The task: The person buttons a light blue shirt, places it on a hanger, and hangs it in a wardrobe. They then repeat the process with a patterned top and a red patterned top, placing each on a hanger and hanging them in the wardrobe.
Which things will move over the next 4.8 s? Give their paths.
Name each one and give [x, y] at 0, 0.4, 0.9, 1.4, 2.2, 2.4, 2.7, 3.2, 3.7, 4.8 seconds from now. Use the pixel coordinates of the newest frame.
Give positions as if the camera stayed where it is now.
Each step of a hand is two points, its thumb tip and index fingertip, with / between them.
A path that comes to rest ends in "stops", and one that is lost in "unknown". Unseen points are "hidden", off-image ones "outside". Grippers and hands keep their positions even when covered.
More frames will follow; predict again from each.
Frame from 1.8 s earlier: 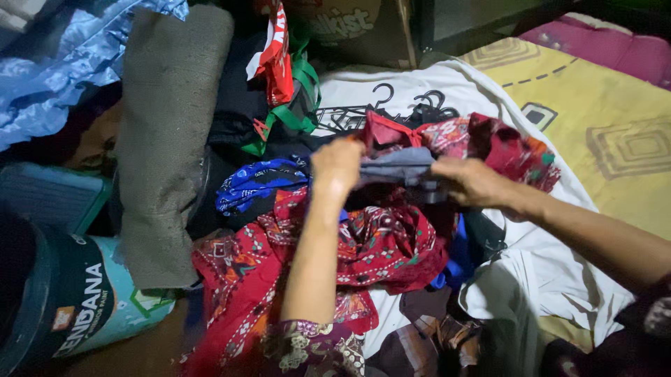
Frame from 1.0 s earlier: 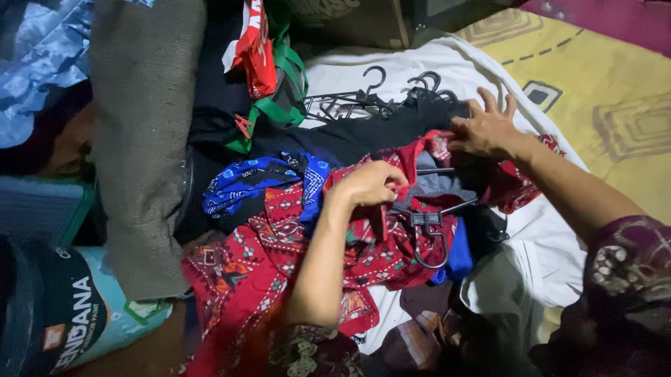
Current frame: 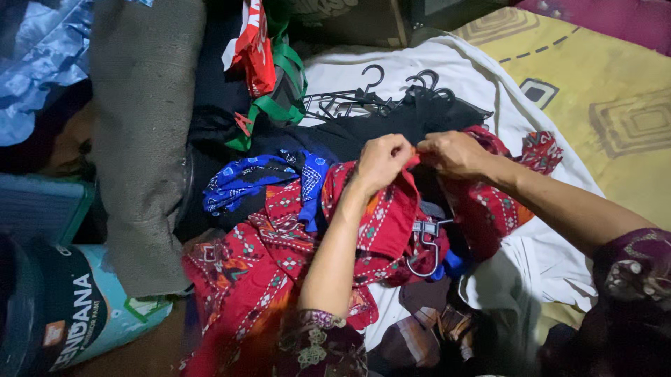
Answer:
left hand: [405, 147]/[405, 147] [413, 142]/[419, 128] [400, 135]/[401, 133] [402, 140]/[404, 138] [402, 139]/[402, 138] [403, 141]/[403, 139] [406, 145]/[408, 140] stops
right hand: [421, 162]/[417, 151] [427, 138]/[429, 129] [414, 144]/[413, 137] [418, 147]/[416, 140] [417, 140]/[416, 141] [419, 143]/[419, 145] [426, 145]/[424, 144] [430, 144]/[424, 143] [427, 143]/[422, 146] [420, 147]/[422, 145]

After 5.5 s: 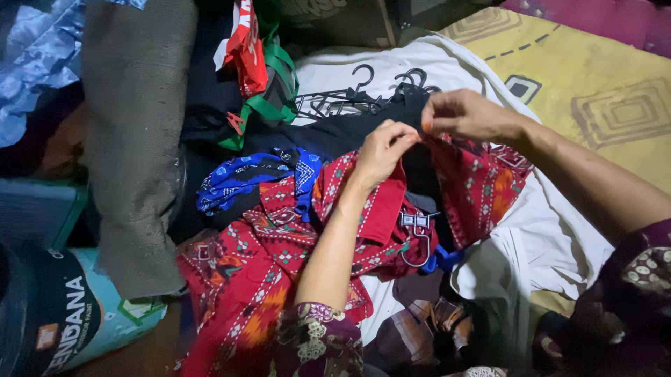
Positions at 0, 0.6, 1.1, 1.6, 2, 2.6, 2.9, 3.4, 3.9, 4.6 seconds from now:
red patterned top: [449, 180] [446, 185] [447, 187] [450, 187] [450, 188] [441, 188] [429, 183] [431, 172] [413, 144] [433, 138]
left hand: [414, 143]/[413, 143] [410, 148]/[403, 136] [408, 150]/[402, 147] [409, 148]/[403, 152] [410, 148]/[402, 142] [391, 132]/[399, 130] [372, 125]/[379, 118] [396, 128]/[402, 119] [354, 125]/[357, 121] [383, 144]/[377, 131]
right hand: [430, 128]/[429, 128] [423, 134]/[418, 134] [417, 148]/[412, 139] [418, 154]/[414, 148] [421, 141]/[418, 134] [425, 149]/[414, 143] [411, 153]/[412, 153] [414, 136]/[416, 135] [408, 178]/[412, 178] [422, 93]/[423, 97]

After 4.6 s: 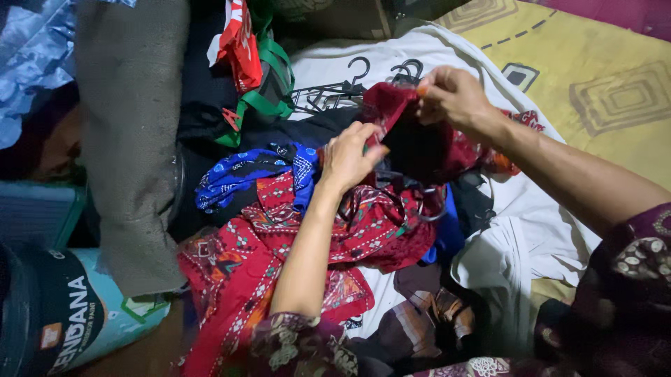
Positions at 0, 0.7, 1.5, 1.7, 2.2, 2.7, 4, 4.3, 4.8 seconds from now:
red patterned top: [430, 136] [427, 127] [432, 126] [428, 125] [429, 104] [370, 105] hidden hidden hidden
black plastic hanger: [409, 183] [384, 163] [425, 65] [414, 74] [420, 41] [394, 8] hidden hidden hidden
left hand: [380, 143]/[374, 130] [337, 150]/[337, 132] [308, 103]/[312, 91] [325, 105]/[327, 95] [342, 98]/[343, 83] [250, 74]/[250, 53] unknown
right hand: [418, 92]/[420, 96] [431, 165]/[424, 151] [489, 84]/[486, 73] [484, 76]/[473, 63] [497, 51]/[493, 32] [520, 36]/[511, 2] unknown

